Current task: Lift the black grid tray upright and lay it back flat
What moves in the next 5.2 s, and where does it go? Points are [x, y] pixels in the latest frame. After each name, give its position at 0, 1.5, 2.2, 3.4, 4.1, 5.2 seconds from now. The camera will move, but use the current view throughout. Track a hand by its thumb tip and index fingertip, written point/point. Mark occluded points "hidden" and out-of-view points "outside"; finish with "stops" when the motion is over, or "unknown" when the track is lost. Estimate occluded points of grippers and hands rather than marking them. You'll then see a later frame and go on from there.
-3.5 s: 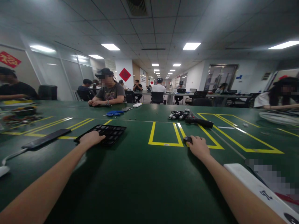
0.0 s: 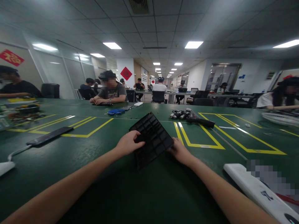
black grid tray: [150, 141] [114, 133] [114, 133] [159, 149] [164, 151] [164, 151]
left hand: [143, 143]/[139, 138] [157, 161]/[161, 155] unknown

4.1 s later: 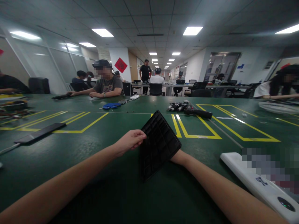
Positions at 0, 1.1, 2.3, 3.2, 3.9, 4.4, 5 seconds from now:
black grid tray: [158, 145] [159, 145] [131, 124] [102, 128] [102, 128] [102, 128] [111, 125]
small black plastic bracket: hidden hidden [177, 128] [192, 132] [187, 130] [187, 130] [177, 130]
left hand: [147, 136]/[145, 140] [148, 140]/[144, 144] [127, 126]/[120, 127] [134, 135]/[140, 130] [149, 149]/[150, 144] unknown
right hand: [156, 145]/[152, 134] [157, 145]/[152, 135] [176, 132]/[175, 119] [148, 153]/[148, 141] [185, 132]/[187, 129] [186, 132]/[187, 129] [177, 133]/[177, 126]

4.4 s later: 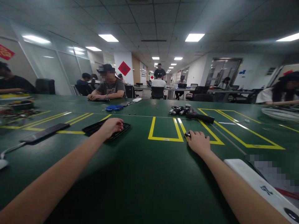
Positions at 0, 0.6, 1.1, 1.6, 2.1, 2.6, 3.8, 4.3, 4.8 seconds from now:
black grid tray: [107, 129] [115, 127] [152, 147] [156, 150] [156, 151] [157, 151] [157, 150] [146, 139] [97, 131]
small black plastic bracket: [190, 134] [180, 134] hidden hidden hidden hidden hidden hidden [187, 134]
right hand: [188, 136]/[189, 133] [180, 137]/[180, 130] [153, 154]/[149, 148] [154, 152]/[149, 144] [154, 156]/[150, 146] [155, 152]/[151, 142] [154, 155]/[150, 141] [161, 143]/[156, 134] [185, 135]/[188, 126]

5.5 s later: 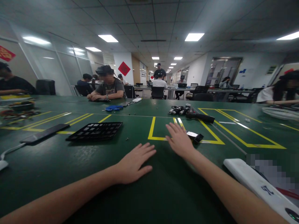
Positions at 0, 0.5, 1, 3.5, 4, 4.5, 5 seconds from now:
black grid tray: [96, 131] [96, 131] [96, 131] [157, 151] [157, 151] [157, 151] [145, 133]
small black plastic bracket: [194, 137] [188, 134] [188, 133] hidden hidden hidden [166, 137]
small metal screw: [128, 139] hidden hidden hidden hidden [137, 144] hidden
left hand: [149, 163]/[155, 148] [136, 138]/[133, 137] unknown
right hand: [167, 137]/[167, 127] [186, 135]/[189, 133] [187, 135]/[189, 133] unknown

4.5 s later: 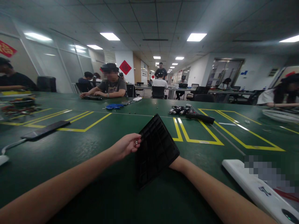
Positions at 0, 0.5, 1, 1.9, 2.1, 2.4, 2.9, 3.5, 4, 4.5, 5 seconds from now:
black grid tray: [156, 149] [145, 132] [102, 127] [102, 127] [102, 127] [102, 127] [102, 127] [112, 125] [154, 140] [157, 149] [156, 147]
small black plastic bracket: hidden [166, 136] [190, 134] [190, 133] [190, 133] [190, 133] [190, 133] [182, 133] hidden hidden hidden
small metal screw: [136, 142] hidden hidden [131, 135] [131, 135] hidden hidden hidden hidden hidden hidden
left hand: [143, 138]/[141, 139] [139, 133]/[134, 130] [108, 124]/[101, 129] [155, 173]/[163, 156] [156, 172]/[164, 159] [136, 136]/[134, 136] unknown
right hand: [154, 151]/[151, 137] [162, 140]/[161, 127] [189, 134]/[195, 127] [184, 132]/[187, 126] [189, 135]/[193, 134] [189, 135]/[192, 134] [189, 135]/[192, 134] [181, 135]/[182, 130] [156, 148]/[153, 143] [153, 151]/[148, 141] [153, 151]/[150, 137]

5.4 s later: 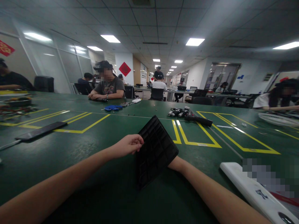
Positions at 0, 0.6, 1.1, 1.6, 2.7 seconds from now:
black grid tray: [156, 151] [154, 150] [154, 150] [155, 150] [101, 130]
left hand: [143, 146]/[142, 146] [144, 147]/[143, 149] [141, 148]/[141, 147] [146, 154]/[145, 144] [134, 139]/[141, 135]

